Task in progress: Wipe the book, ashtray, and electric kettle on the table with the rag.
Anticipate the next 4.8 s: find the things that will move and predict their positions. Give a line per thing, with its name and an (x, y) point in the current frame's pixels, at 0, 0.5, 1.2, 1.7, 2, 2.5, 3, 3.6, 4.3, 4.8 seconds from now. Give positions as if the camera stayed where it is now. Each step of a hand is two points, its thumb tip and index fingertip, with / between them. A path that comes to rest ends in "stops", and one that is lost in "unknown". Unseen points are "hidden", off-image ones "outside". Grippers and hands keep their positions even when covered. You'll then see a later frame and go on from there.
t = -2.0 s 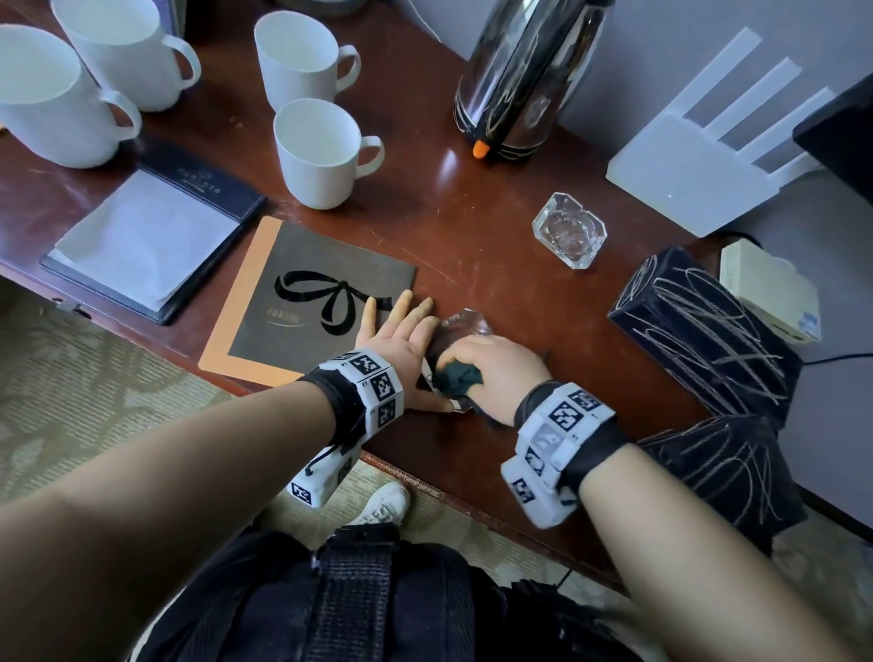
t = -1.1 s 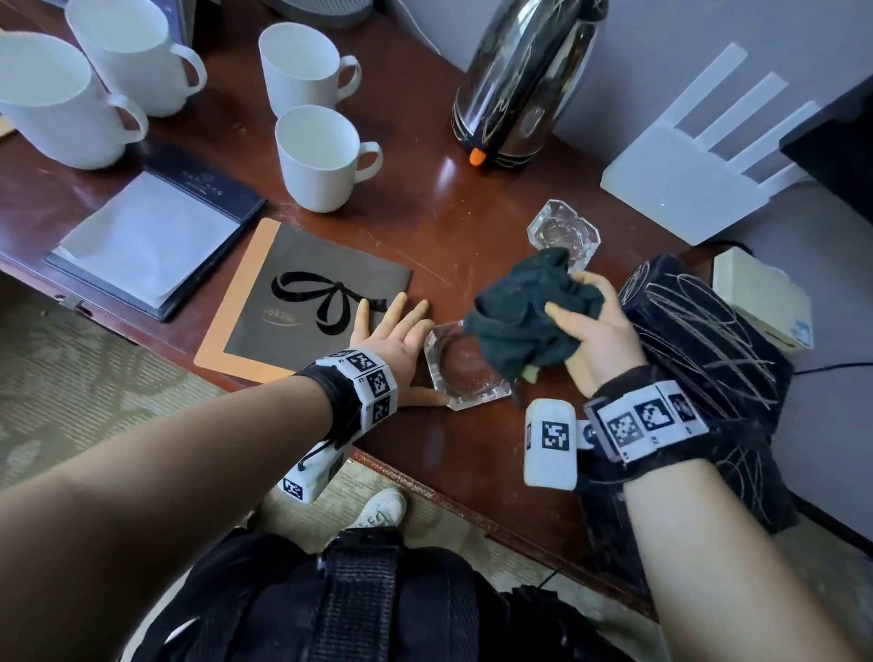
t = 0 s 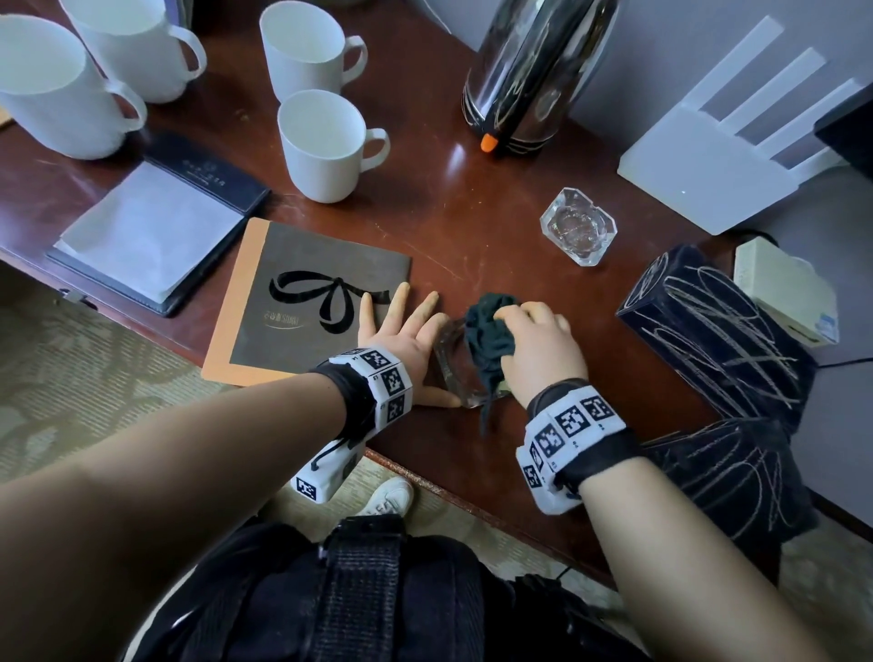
dark green rag: (490, 337) (546, 334) (501, 331) (479, 387) (492, 378) (588, 366) (601, 277) (533, 312) (515, 280) (444, 238)
clear glass ashtray: (468, 360) (477, 356) (469, 355) (474, 347) (479, 349) (498, 351) (484, 278) (436, 224) (430, 230) (426, 235)
left hand: (465, 401)/(444, 307) (470, 400)/(442, 306) (466, 398)/(439, 311) (463, 391)/(435, 307) (466, 390)/(437, 305) (476, 391)/(498, 337) (472, 248)/(488, 275) (414, 190)/(457, 203) (420, 203)/(464, 212) (397, 155)/(475, 215)
right hand: (513, 345)/(494, 311) (557, 329)/(556, 301) (508, 317)/(515, 289) (508, 389)/(463, 379) (518, 384)/(476, 370) (613, 358)/(610, 325) (618, 284)/(654, 239) (557, 305)/(543, 244) (525, 267)/(539, 209) (447, 303)/(413, 227)

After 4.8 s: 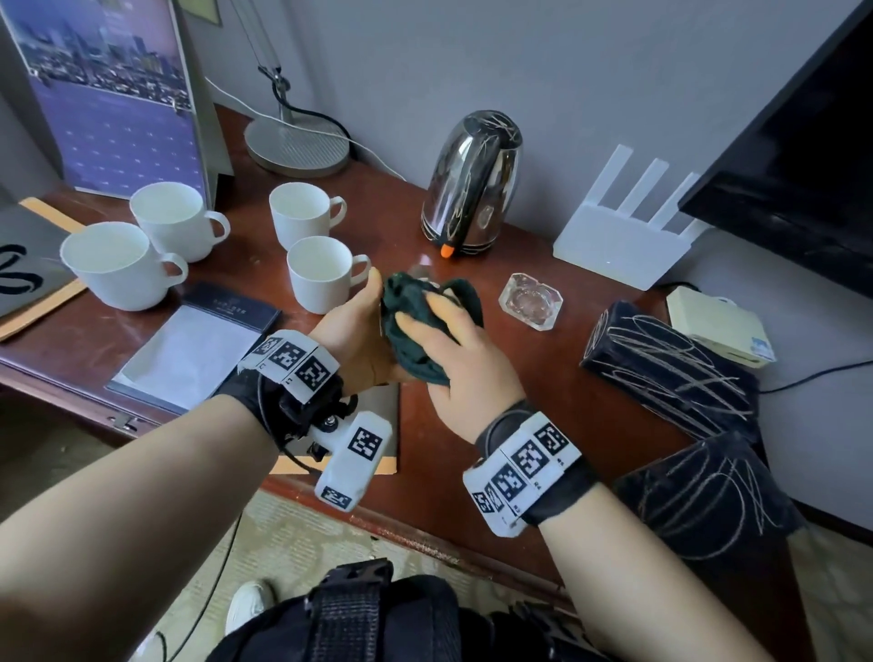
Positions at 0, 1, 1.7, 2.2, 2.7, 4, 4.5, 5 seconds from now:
dark green rag: (420, 321) (451, 336) (608, 375) (615, 374) (603, 366) (589, 354) (551, 352) (438, 427)
clear glass ashtray: (406, 321) (399, 328) (503, 347) (527, 366) (519, 378) stops
clear glass ashtray: (531, 300) (531, 300) (531, 300) (531, 300) (531, 300) (528, 307) (458, 315) (353, 412)
left hand: (379, 272)/(439, 302) (373, 285)/(415, 293) (495, 361)/(505, 345) (526, 389)/(542, 371) (505, 415)/(532, 390) (519, 297)/(494, 292) (427, 310)/(425, 295) (320, 400)/(324, 382)
right hand: (430, 367)/(397, 317) (474, 365)/(447, 303) (634, 375)/(614, 330) (637, 373)/(620, 333) (621, 364)/(604, 326) (603, 353)/(591, 318) (569, 350)/(554, 307) (453, 419)/(449, 365)

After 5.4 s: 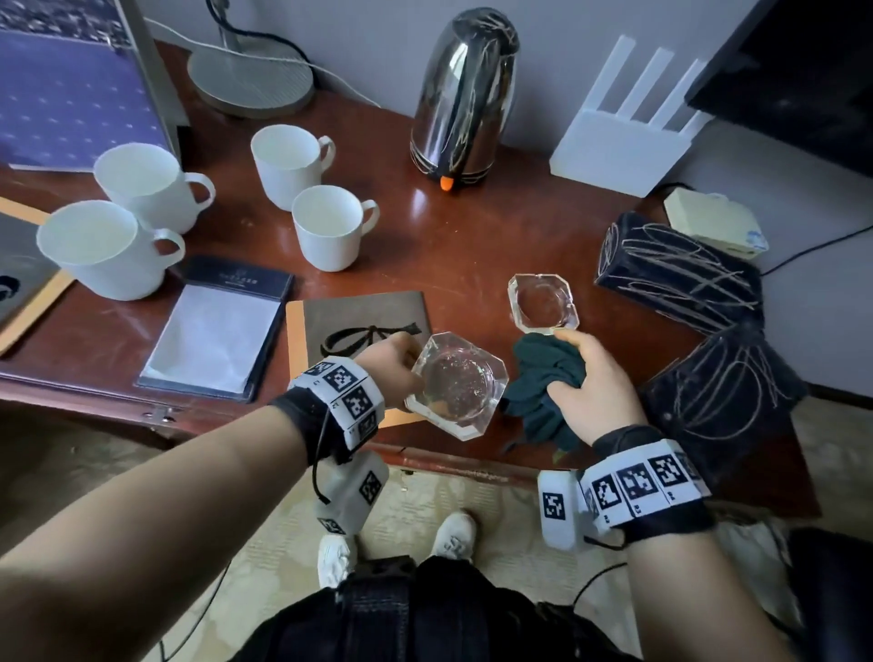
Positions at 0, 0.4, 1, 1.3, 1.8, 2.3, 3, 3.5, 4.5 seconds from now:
dark green rag: (542, 385) (585, 384) (533, 387) (516, 394) (556, 382) (535, 398) (560, 369) (514, 397) (530, 418)
clear glass ashtray: (456, 385) (517, 397) (513, 399) (505, 403) (523, 402) (523, 400) (526, 405) (520, 404) (527, 402)
left hand: (425, 377)/(420, 354) (495, 391)/(478, 368) (503, 429)/(477, 354) (509, 431)/(479, 343) (508, 422)/(487, 350) (539, 442)/(492, 352) (531, 449)/(487, 358) (531, 449)/(487, 362) (533, 442)/(492, 358)
right hand: (555, 379)/(551, 330) (597, 389)/(588, 337) (528, 402)/(524, 358) (519, 402)/(500, 363) (565, 375)/(531, 380) (539, 402)/(516, 383) (562, 357)/(559, 325) (523, 404)/(500, 378) (536, 417)/(516, 400)

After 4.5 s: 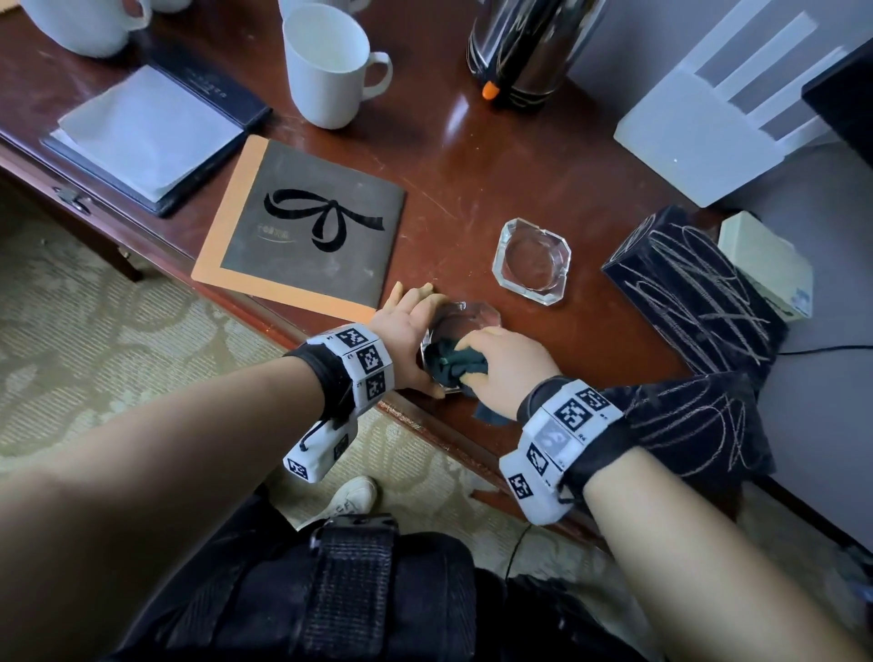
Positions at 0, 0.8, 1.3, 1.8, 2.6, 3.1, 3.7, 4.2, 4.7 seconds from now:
dark green rag: (457, 366) (495, 334) (479, 360) (464, 318) (467, 376) (574, 352) (642, 278) (564, 158) (378, 138)
clear glass ashtray: (460, 345) (459, 346) (462, 344) (452, 345) (463, 345) (475, 344) (460, 296) (402, 205) (356, 170)
left hand: (448, 391)/(447, 289) (447, 390)/(447, 289) (445, 392)/(444, 291) (440, 394)/(432, 285) (441, 388)/(447, 293) (456, 390)/(489, 334) (486, 280)/(463, 292) (367, 134)/(423, 187) (408, 135)/(423, 149)
right hand: (463, 366)/(453, 342) (510, 342)/(501, 313) (488, 375)/(489, 347) (466, 314)/(466, 289) (478, 378)/(447, 361) (604, 328)/(616, 273) (691, 252)/(720, 200) (597, 146)/(649, 73) (393, 171)/(387, 121)

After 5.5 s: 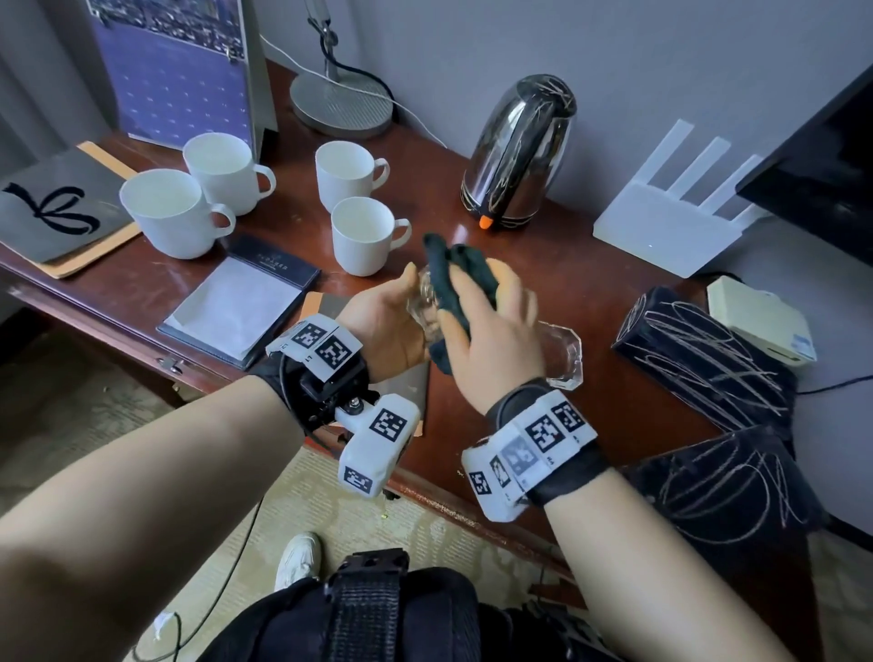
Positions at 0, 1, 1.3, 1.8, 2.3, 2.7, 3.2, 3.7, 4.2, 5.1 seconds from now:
dark green rag: (453, 284) (491, 324) (446, 281) (462, 300) (455, 366) (408, 317) (406, 343) (573, 332) (640, 281) (630, 269)
clear glass ashtray: (434, 306) (446, 295) (416, 321) (412, 326) (400, 307) (389, 287) (379, 307) (447, 273) (550, 260) (541, 288)
left hand: (423, 271)/(467, 286) (429, 338)/(456, 300) (427, 340)/(438, 303) (406, 345)/(434, 304) (388, 300)/(407, 292) (385, 295)/(395, 288) (373, 290)/(386, 298) (442, 266)/(452, 276) (555, 265)/(558, 253) (530, 309)/(548, 297)
right hand: (443, 310)/(450, 268) (500, 286)/(503, 255) (450, 331)/(417, 274) (473, 316)/(438, 264) (460, 345)/(452, 304) (431, 373)/(381, 302) (432, 381)/(376, 328) (578, 317)/(615, 256) (646, 263)/(661, 221) (636, 254)/(646, 224)

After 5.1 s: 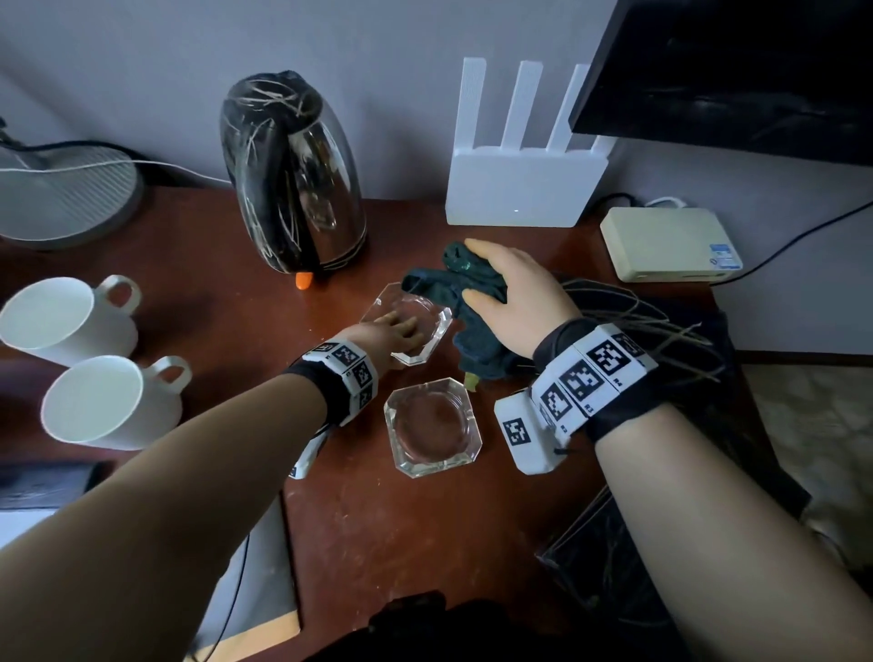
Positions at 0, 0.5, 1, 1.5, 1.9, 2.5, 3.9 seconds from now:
dark green rag: (471, 303) (427, 296) (423, 290) (441, 286) (386, 350) outside (433, 607)
steel electric kettle: (295, 177) (295, 177) (297, 178) (277, 177) (178, 252) (262, 591) (321, 564)
left hand: (399, 364)/(420, 331) (310, 261)/(305, 281) (272, 168)/(258, 198) (223, 198)/(220, 209) outside outside outside/(165, 641)
right hand: (467, 286)/(468, 234) (423, 278)/(424, 226) (419, 271)/(416, 215) (436, 258)/(441, 192) (383, 313)/(382, 216) outside/(289, 602) (381, 579)/(324, 547)

